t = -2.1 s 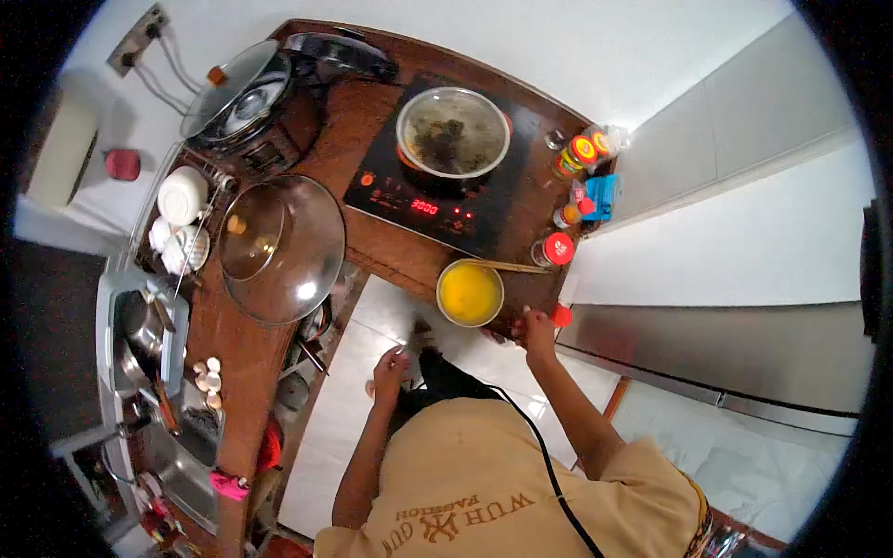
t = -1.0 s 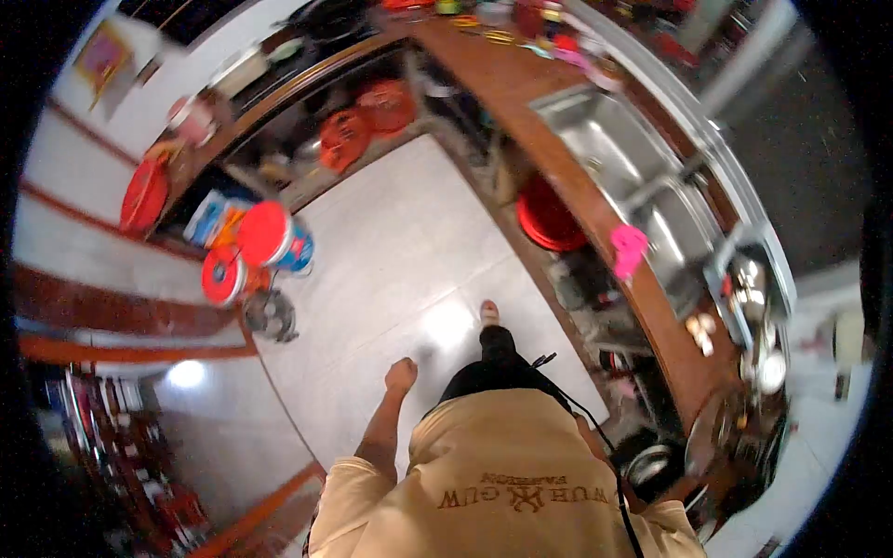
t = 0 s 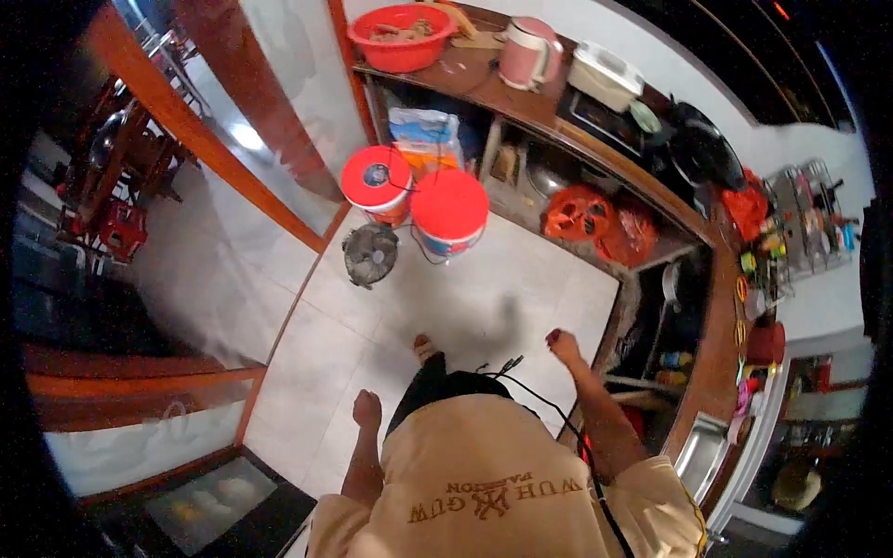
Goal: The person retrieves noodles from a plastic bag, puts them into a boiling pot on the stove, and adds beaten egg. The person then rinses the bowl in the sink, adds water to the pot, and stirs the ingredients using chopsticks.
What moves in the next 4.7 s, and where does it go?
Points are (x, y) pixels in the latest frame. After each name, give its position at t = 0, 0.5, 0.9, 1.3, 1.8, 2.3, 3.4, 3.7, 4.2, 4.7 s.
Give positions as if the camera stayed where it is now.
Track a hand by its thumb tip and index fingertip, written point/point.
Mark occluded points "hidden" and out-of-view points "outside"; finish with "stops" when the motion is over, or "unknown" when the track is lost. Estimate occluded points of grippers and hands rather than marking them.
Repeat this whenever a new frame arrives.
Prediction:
red bucket lid with dark round label: (375, 176) (375, 176) (375, 176) (375, 176) (379, 178) (391, 160) (435, 198) stops
red plastic noodle bag: hidden hidden hidden hidden hidden (359, 167) (372, 177) (374, 181) (368, 176) (341, 163)
left hand: (372, 395)/(368, 397) (346, 334)/(341, 327) (341, 296)/(332, 291) (359, 296)/(347, 295) (366, 304)/(354, 300) (362, 283)/(355, 284) (365, 288)/(360, 290) (367, 290)/(362, 293) (360, 263)/(355, 264) (354, 224)/(347, 226)
right hand: (548, 336)/(550, 338) (472, 299)/(476, 298) (409, 205)/(414, 207) (392, 218)/(394, 216) (388, 196)/(387, 200) (404, 170)/(401, 177) (390, 183)/(392, 185) (390, 186)/(393, 189) (381, 185)/(384, 188) (353, 186)/(359, 187)

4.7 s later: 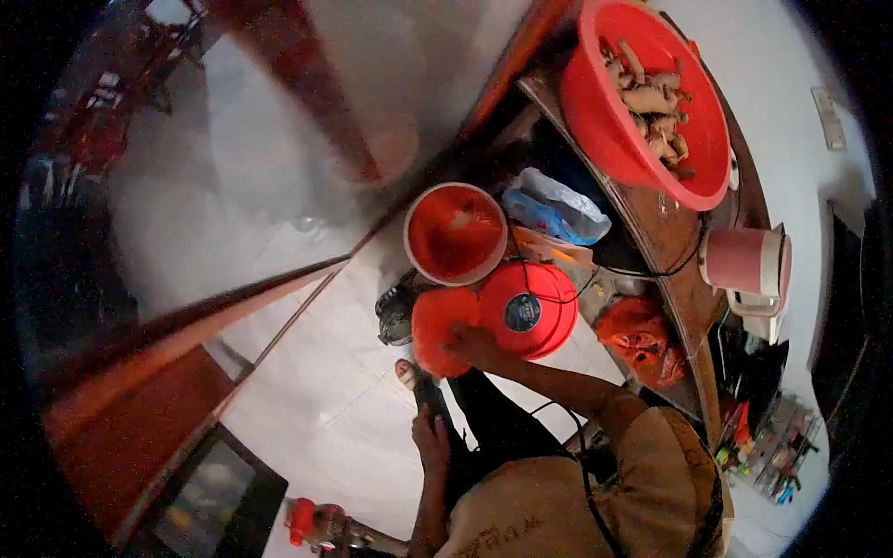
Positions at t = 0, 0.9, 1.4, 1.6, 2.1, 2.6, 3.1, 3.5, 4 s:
red plastic noodle bag: (444, 331) outside outside outside outside outside outside stops
left hand: (438, 417)/(425, 407) outside outside outside outside outside outside outside outside
right hand: (445, 344)/(451, 338) outside outside outside outside outside outside outside outside

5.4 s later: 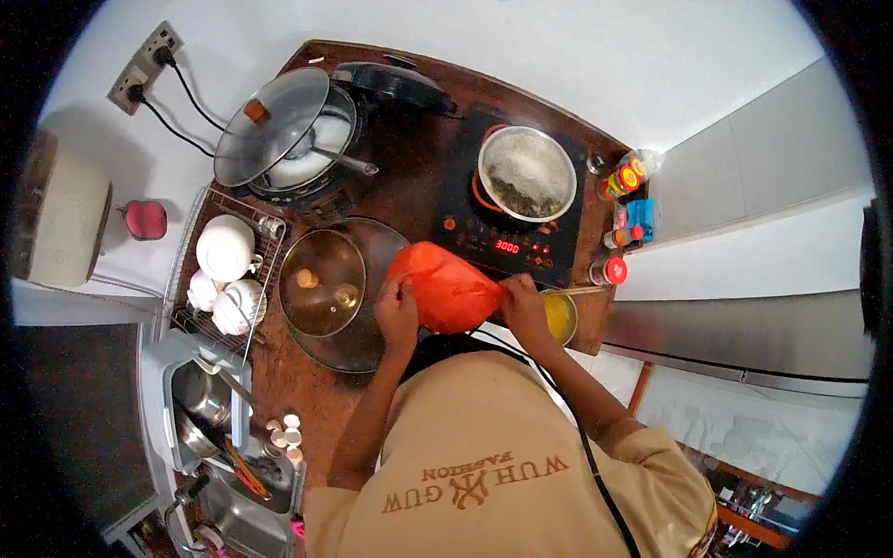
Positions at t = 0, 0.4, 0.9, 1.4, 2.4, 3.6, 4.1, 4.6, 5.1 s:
bundle of pale dried noodles: hidden hidden hidden hidden hidden hidden (436, 313) (464, 309) (474, 284)
left hand: (407, 285)/(405, 275) (409, 285)/(408, 282) (383, 289)/(388, 277) (387, 288)/(388, 277) (401, 290)/(400, 278) (385, 289)/(386, 279) (384, 292)/(382, 281) (386, 288)/(394, 282) (389, 285)/(394, 277)
right hand: (504, 296)/(502, 285) (460, 305)/(454, 294) (467, 299)/(468, 283) (455, 315)/(450, 300) (465, 321)/(451, 309) (444, 308)/(449, 302) (442, 319)/(442, 300) (472, 319)/(459, 303) (474, 291)/(466, 275)

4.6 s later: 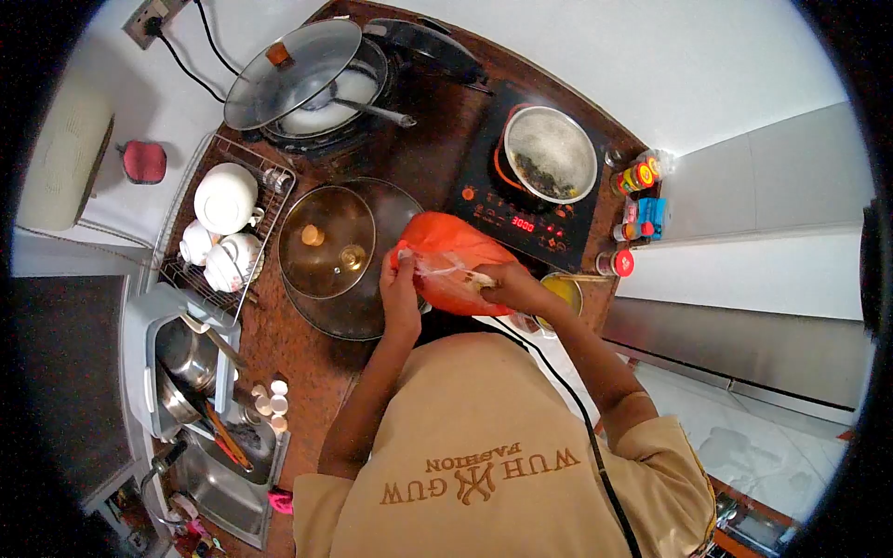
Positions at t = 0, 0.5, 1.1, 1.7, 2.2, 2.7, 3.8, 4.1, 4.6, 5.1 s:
bundle of pale dried noodles: (479, 282) (494, 256) (552, 189) (547, 144) (557, 148) stops
right hand: (486, 293)/(474, 276) (494, 264)/(486, 246) (557, 184)/(543, 175) (568, 143)/(570, 131) (465, 265)/(461, 259) (456, 248)/(448, 244) (459, 276)/(457, 265) (470, 288)/(468, 262) (462, 281)/(460, 262) (463, 274)/(462, 259)

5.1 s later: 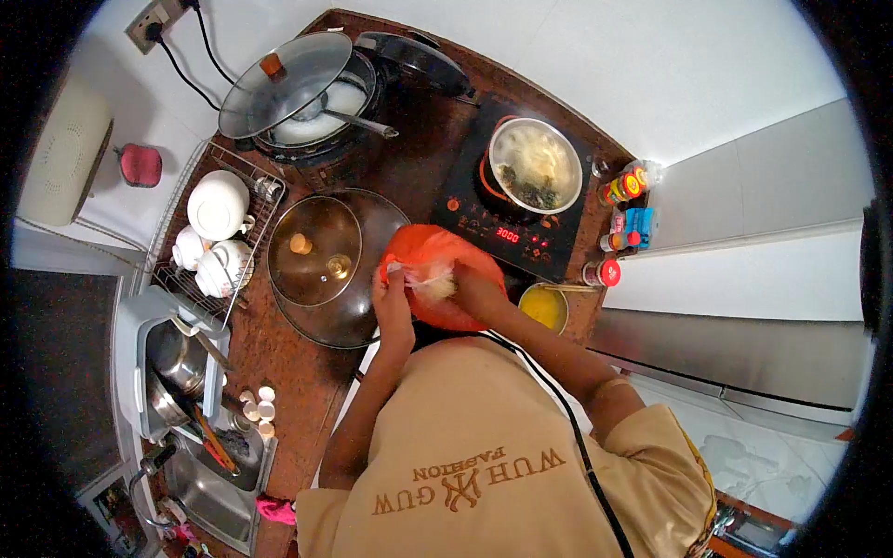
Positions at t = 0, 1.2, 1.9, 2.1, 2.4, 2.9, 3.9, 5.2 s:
bundle of pale dried noodles: (437, 283) (452, 274) (455, 273) (449, 285) (446, 274) (450, 273) (481, 282) (553, 184)
left hand: (395, 267)/(391, 255) (418, 269)/(422, 264) (427, 271)/(428, 260) (422, 271)/(421, 261) (409, 263)/(410, 252) (407, 261)/(410, 252) (400, 255)/(401, 242) (401, 254)/(408, 250)
right hand: (446, 283)/(446, 268) (446, 289)/(442, 276) (454, 283)/(447, 267) (449, 292)/(444, 271) (440, 281)/(441, 263) (436, 284)/(435, 264) (460, 295)/(465, 279) (532, 188)/(531, 179)

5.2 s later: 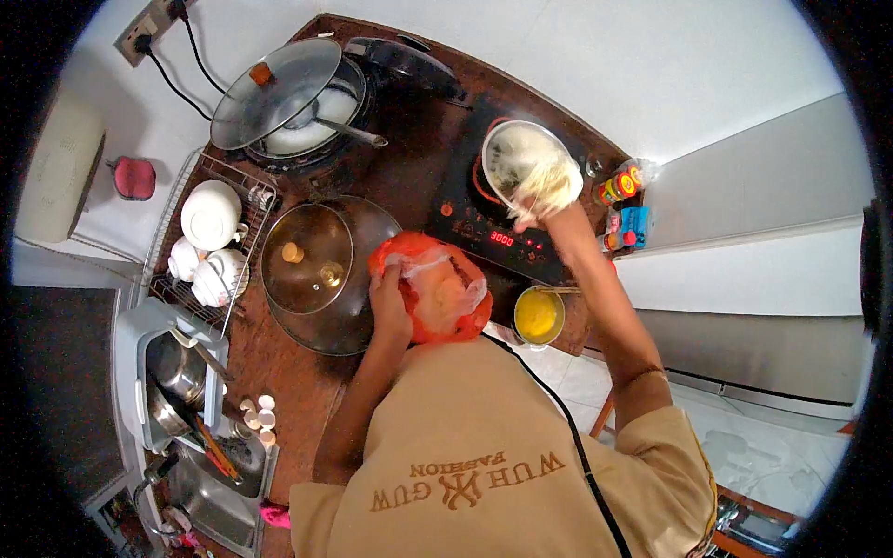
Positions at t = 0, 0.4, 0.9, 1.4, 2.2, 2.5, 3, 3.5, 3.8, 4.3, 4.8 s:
bundle of pale dried noodles: (546, 187) (522, 166) (526, 161) (526, 161) (526, 161) (526, 161) (526, 161) (525, 170) (519, 168) (526, 166) (524, 156)
pair of wooden chopsticks: (561, 289) (561, 289) (561, 289) (568, 289) (600, 227) (564, 186) (575, 184) (583, 179) (579, 181) (567, 174) (575, 194)
left hand: (395, 262)/(402, 256) (393, 265)/(400, 259) (400, 268)/(403, 262) (401, 265)/(408, 260) (408, 265)/(414, 261) (406, 269)/(410, 263) (404, 270)/(407, 263) (406, 276)/(407, 267) stops
right hand: (524, 193)/(524, 184) (544, 176)/(551, 157) (552, 166)/(551, 160) (590, 281)/(589, 288) (625, 239)/(617, 233) (571, 193)/(572, 188) (591, 188)/(592, 183) (602, 188)/(600, 183) (592, 186)/(594, 181) (591, 184)/(588, 179) (588, 194)/(591, 186)

